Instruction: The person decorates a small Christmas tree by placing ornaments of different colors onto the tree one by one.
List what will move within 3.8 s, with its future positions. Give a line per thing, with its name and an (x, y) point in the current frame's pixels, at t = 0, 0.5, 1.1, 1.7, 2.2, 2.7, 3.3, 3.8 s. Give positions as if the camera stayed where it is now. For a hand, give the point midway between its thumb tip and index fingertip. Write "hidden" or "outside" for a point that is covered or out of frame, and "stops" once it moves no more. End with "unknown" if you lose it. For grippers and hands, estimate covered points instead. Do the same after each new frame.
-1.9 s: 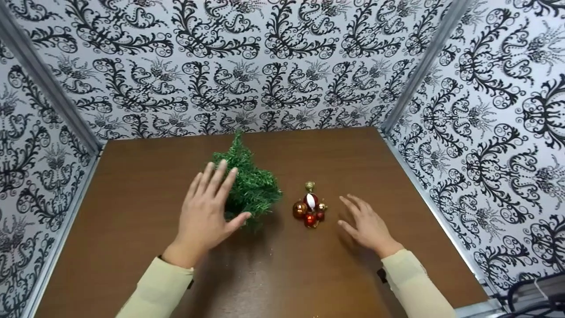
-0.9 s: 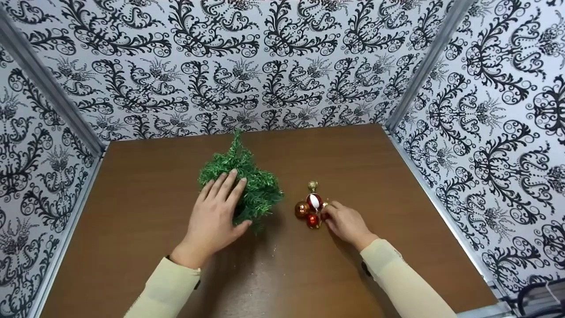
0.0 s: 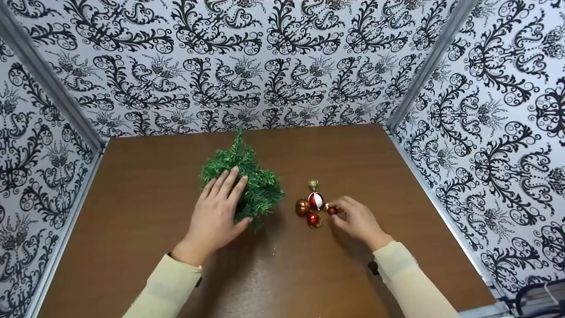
small dark red ball ornament: (333, 210) (320, 216) (293, 225) (276, 223) (275, 221) (271, 220) (267, 219) (265, 219)
left hand: (250, 200) (251, 200) (252, 202) (265, 220) (262, 218) (262, 215) (258, 215) (256, 211)
right hand: (332, 214) (319, 220) (296, 228) (280, 227) (277, 227) (271, 221) (270, 214) (270, 208)

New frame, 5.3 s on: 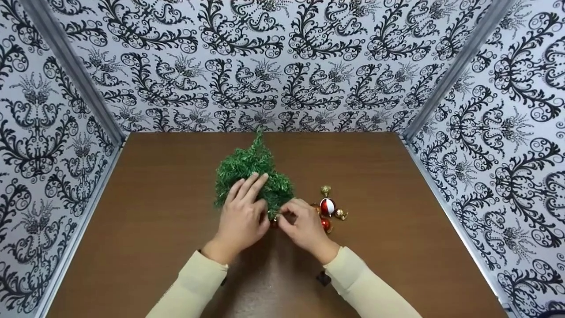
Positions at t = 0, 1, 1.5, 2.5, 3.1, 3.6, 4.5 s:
left hand: (264, 216) (262, 213) (267, 212) (271, 201) (274, 202) (274, 202) (263, 205)
right hand: (282, 218) (279, 218) (280, 217) (329, 225) (324, 227) stops

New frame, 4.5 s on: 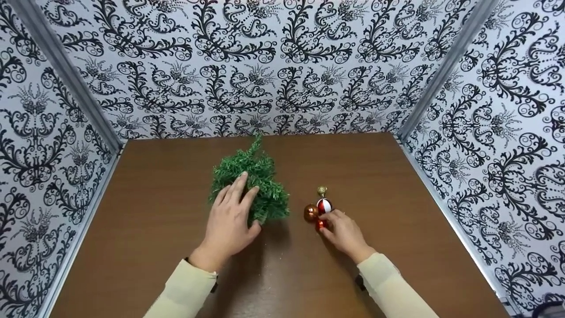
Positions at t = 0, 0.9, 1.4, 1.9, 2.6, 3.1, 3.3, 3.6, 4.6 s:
shiny red ball ornament: (321, 225) (321, 225) (321, 225) (321, 225) (321, 225) (323, 225) (324, 226) (324, 225) (305, 216)
left hand: (259, 206) (244, 205) (238, 204) stops
right hand: (322, 227) (322, 227) (322, 227) (323, 227) (323, 227) (324, 228) (324, 228) (324, 227) (307, 219)

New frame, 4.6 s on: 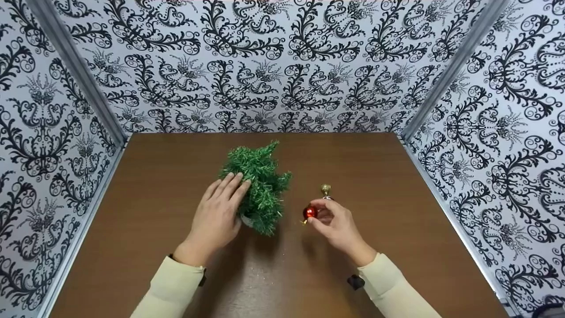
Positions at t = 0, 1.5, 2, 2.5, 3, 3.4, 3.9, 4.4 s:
shiny red ball ornament: (310, 213) (280, 221) (278, 225) (271, 237) (262, 235) (265, 228) (263, 224) (261, 221)
left hand: (243, 198) (263, 222) (263, 221) (263, 220) (262, 219) (259, 213) (261, 205) (259, 204)
right hand: (311, 216) (283, 224) (282, 226) (280, 228) (268, 224) (273, 214) (275, 207) (275, 206)

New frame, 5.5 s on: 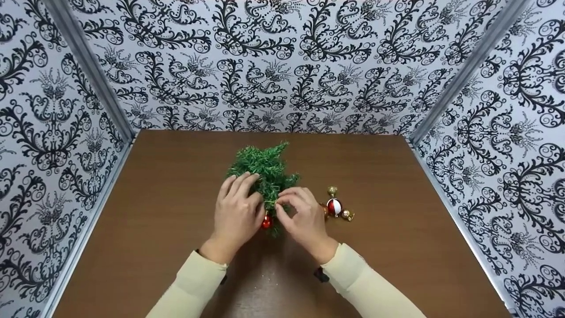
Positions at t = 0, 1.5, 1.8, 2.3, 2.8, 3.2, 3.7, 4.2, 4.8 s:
left hand: (262, 204) (262, 208) (270, 200) (273, 198) stops
right hand: (279, 206) (284, 208) (289, 210) (314, 218) (339, 221) (352, 215) (346, 215) stops

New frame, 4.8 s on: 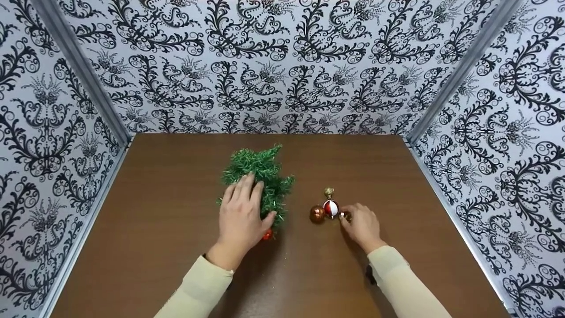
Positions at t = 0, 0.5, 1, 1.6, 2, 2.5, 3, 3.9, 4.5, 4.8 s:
small green Christmas tree: (256, 186) (259, 186) (259, 187) (263, 188) (268, 189) (269, 190) stops
small gold bell ornament: (343, 216) (344, 215) (344, 215) (344, 215) (344, 215) (344, 214) (345, 215) (345, 212) (318, 212) (304, 214)
left hand: (269, 199) (264, 198) (260, 196) (256, 196) (257, 194) (256, 190) (257, 189) (262, 195) stops
right hand: (343, 217) (344, 216) (343, 216) (343, 217) (344, 216) (343, 216) (344, 216) (346, 214) (320, 213) (306, 215)

